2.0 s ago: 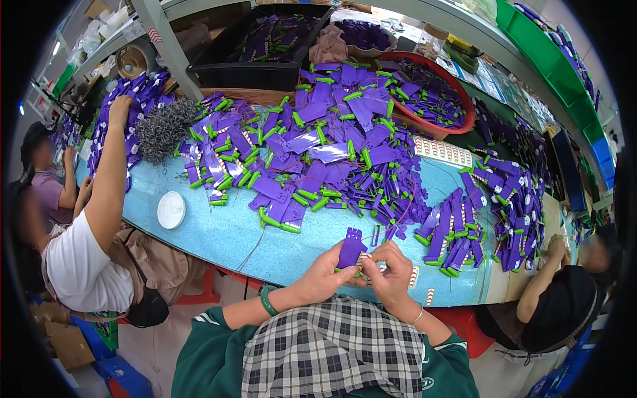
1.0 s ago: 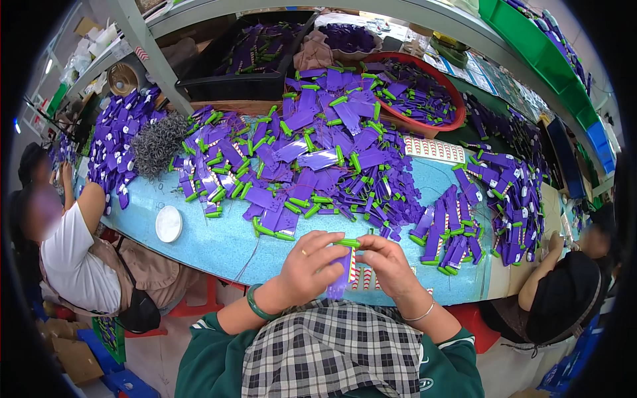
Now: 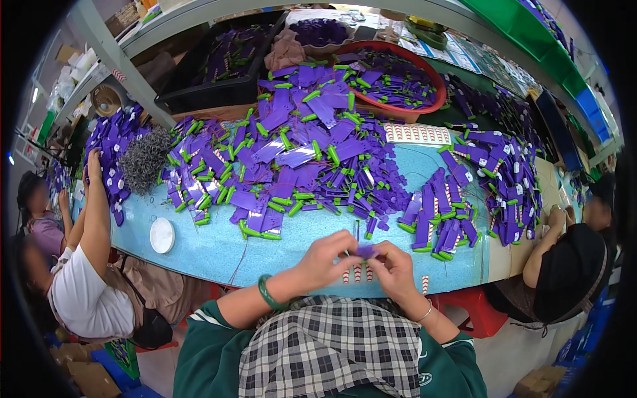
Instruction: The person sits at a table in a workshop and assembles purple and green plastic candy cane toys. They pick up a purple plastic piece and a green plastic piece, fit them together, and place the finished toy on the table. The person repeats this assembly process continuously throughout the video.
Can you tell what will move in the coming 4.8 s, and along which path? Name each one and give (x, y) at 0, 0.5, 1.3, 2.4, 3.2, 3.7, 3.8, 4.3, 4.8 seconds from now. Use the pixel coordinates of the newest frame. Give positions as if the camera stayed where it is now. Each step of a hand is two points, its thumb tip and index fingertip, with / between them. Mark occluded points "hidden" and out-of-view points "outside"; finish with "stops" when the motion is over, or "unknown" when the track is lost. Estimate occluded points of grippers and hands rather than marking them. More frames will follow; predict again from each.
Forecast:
purple toy with green end: (364, 253) (353, 272) (354, 265) (269, 227) (354, 261) (402, 246) (429, 221) (422, 234) (422, 234)
purple toy with green end: hidden hidden hidden hidden hidden hidden hidden (348, 157) (326, 253)
left hand: (353, 261)/(357, 254) (353, 266)/(354, 256) (334, 264)/(341, 254) (273, 219)/(277, 213) (352, 266)/(351, 264) (366, 230)/(360, 214) (354, 184)/(351, 170) (334, 172)/(334, 169) (337, 265)/(339, 259)
right hand: (369, 261)/(369, 254) (365, 273)/(357, 263) (364, 270)/(356, 259) (387, 230)/(388, 227) (356, 258)/(362, 255) (410, 223)/(411, 223) (435, 207)/(440, 200) (352, 271)/(353, 259) (348, 265)/(349, 261)

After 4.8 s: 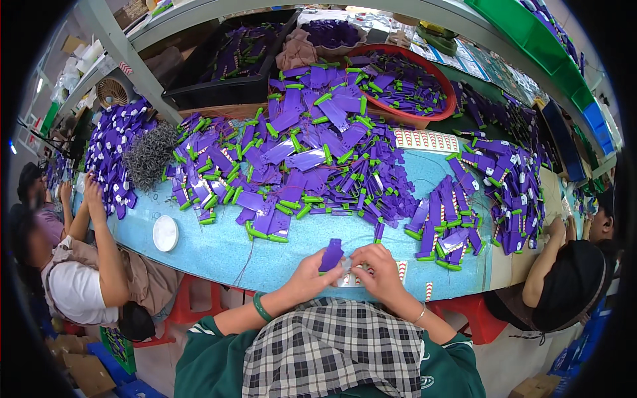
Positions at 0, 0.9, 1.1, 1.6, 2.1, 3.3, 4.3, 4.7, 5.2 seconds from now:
purple toy with green end: (331, 257) (338, 246) (338, 246) (342, 254) (351, 270) (346, 283) (361, 246) (360, 254) (366, 268)
red and white striped sticker: (347, 266) (351, 254) (352, 254) (355, 260) (345, 270) (353, 271) (373, 245) (370, 256) (372, 264)
left hand: (342, 269)/(344, 263) (341, 259)/(349, 237) (340, 261)/(350, 239) (351, 267)/(357, 253) (350, 262)/(361, 280) (338, 285)/(343, 281) (343, 245)/(342, 230) (340, 253)/(338, 239) (343, 271)/(342, 262)
right hand: (353, 269)/(355, 266) (349, 259)/(355, 255) (349, 260)/(356, 257) (355, 259)/(365, 262) (338, 278)/(343, 248) (346, 282)/(355, 301) (370, 259)/(369, 237) (370, 265)/(366, 249) (375, 277)/(365, 258)

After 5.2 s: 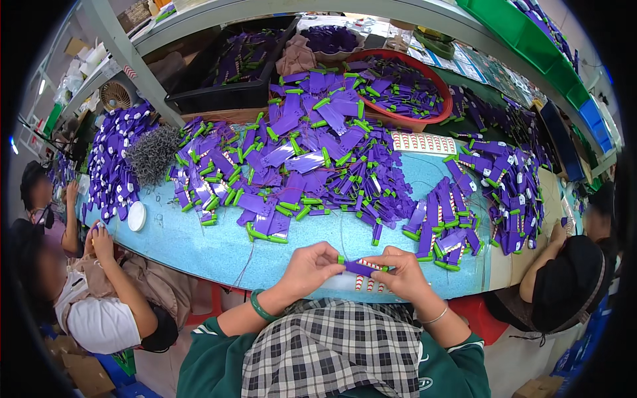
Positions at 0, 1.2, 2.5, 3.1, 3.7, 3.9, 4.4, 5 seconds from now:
purple toy with green end: (364, 269) (331, 275) (313, 241) (353, 263) (423, 229) (409, 230) stops
purple toy with green end: hidden hidden hidden hidden hidden hidden (259, 209) (333, 255)
red and white striped sticker: (370, 265) (339, 281) (324, 245) hidden hidden hidden hidden hidden
red and white striped sticker: (358, 284) (358, 284) (358, 284) (358, 284) (358, 284) (358, 284) (349, 276) (350, 259)
left hand: (342, 271)/(341, 263) (341, 265)/(340, 274) (319, 236)/(325, 233) (357, 270)/(354, 264) (315, 213)/(303, 193) (302, 208)/(291, 186) (281, 219)/(257, 184) (349, 262)/(351, 262)
right hand: (374, 278)/(364, 258) (370, 263)/(378, 263) (399, 227)/(395, 219) (361, 262)/(367, 251) (431, 218)/(433, 211) (383, 270)/(384, 255) (355, 272)/(355, 268) (358, 258)/(364, 240)

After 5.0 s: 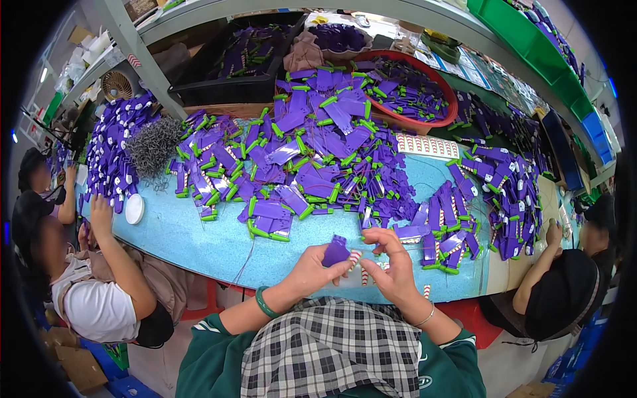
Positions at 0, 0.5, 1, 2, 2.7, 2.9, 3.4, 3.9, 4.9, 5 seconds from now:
purple toy with green end: (335, 255) (340, 244) (342, 244) (352, 278) (359, 281) (358, 284) (391, 234) (364, 245) (344, 268) (337, 259)
red and white striped sticker: (353, 260) (354, 251) (355, 252) (348, 276) (371, 281) (381, 267) (403, 237) (378, 246) (329, 233) (324, 231)
left hand: (351, 263)/(353, 263) (341, 255)/(349, 233) (347, 261)/(355, 236) (358, 265)/(355, 293) (344, 281)/(345, 286) (343, 282)/(347, 283) (359, 223)/(359, 216) (347, 246)/(347, 230) (350, 274)/(348, 270) (339, 267)/(337, 266)
right hand: (361, 259)/(367, 241) (351, 259)/(356, 257) (352, 258)/(359, 258) (359, 264)/(346, 257) (349, 259)/(351, 271) (356, 276)/(354, 295) (385, 248)/(385, 243) (371, 258)/(373, 238) (358, 273)/(363, 267) (374, 252)/(380, 245)

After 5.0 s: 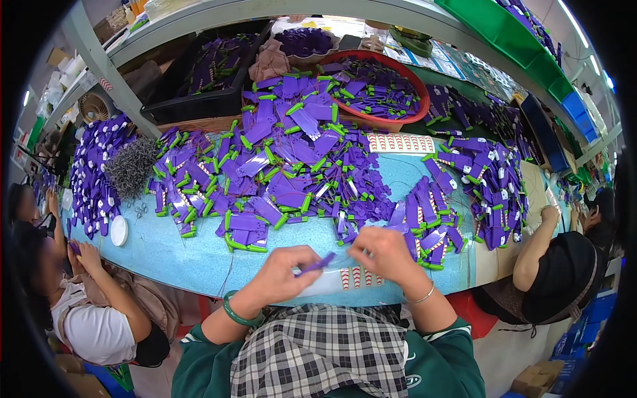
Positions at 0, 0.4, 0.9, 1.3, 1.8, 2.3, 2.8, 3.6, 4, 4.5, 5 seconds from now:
purple toy with green end: (315, 266) (260, 231) (291, 240) (333, 261) (333, 269) hidden hidden hidden hidden hidden hidden
purple toy with green end: hidden hidden hidden hidden hidden hidden (235, 174) (308, 250) (320, 267) (314, 250) (319, 251)
purple toy with green end: hidden hidden hidden hidden hidden hidden (274, 194) (289, 232) (296, 248) stops
red and white striped sticker: (297, 240) (274, 236) (301, 244) hidden hidden hidden hidden hidden hidden hidden hidden
red and white striped sticker: (345, 279) (345, 279) (345, 279) (345, 279) (345, 279) (345, 279) (337, 281) (330, 284) (334, 269) (336, 252) (333, 254)
left hand: (317, 273)/(315, 272) (266, 229)/(270, 220) (293, 237)/(301, 233) (338, 269)/(338, 263) (343, 273)/(344, 274) (297, 210)/(303, 190) (209, 187)/(225, 162) (312, 263)/(317, 257) (332, 278)/(332, 274) (297, 241)/(330, 241) (323, 259)/(330, 244)
right hand: (352, 255)/(357, 248) (366, 230)/(371, 221) (367, 229)/(371, 221) (343, 263)/(343, 255) (338, 264)/(344, 261) (387, 245)/(388, 232) (340, 278)/(341, 271) (338, 277)/(336, 274) (342, 272)/(344, 264) (334, 264)/(337, 258) (331, 264)/(336, 261)

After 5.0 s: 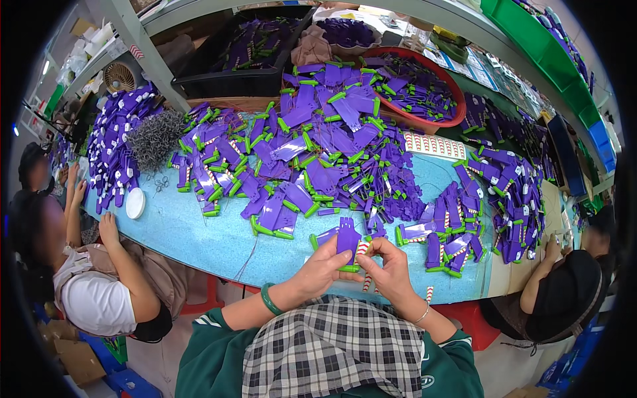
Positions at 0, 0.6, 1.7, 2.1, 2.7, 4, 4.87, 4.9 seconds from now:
purple toy with green end: (347, 244) (349, 251) (359, 271) (345, 267) (357, 280) (362, 253) (343, 287) (345, 287)
red and white striped sticker: (362, 249) (361, 256) (350, 270) (357, 263) (369, 281) (371, 253) hidden hidden
left hand: (351, 252)/(359, 238) (359, 267)/(365, 250) (363, 263)/(361, 289) (348, 264)/(347, 255) (344, 278)/(349, 280) (342, 249)/(343, 233) (343, 286)/(340, 277) (342, 287)/(339, 278)
right hand: (357, 258)/(363, 256) (358, 260)/(367, 260) (345, 276)/(349, 260) (375, 247)/(361, 235) (353, 258)/(350, 274) (368, 264)/(365, 246) (366, 277)/(359, 266) (365, 278)/(359, 267)

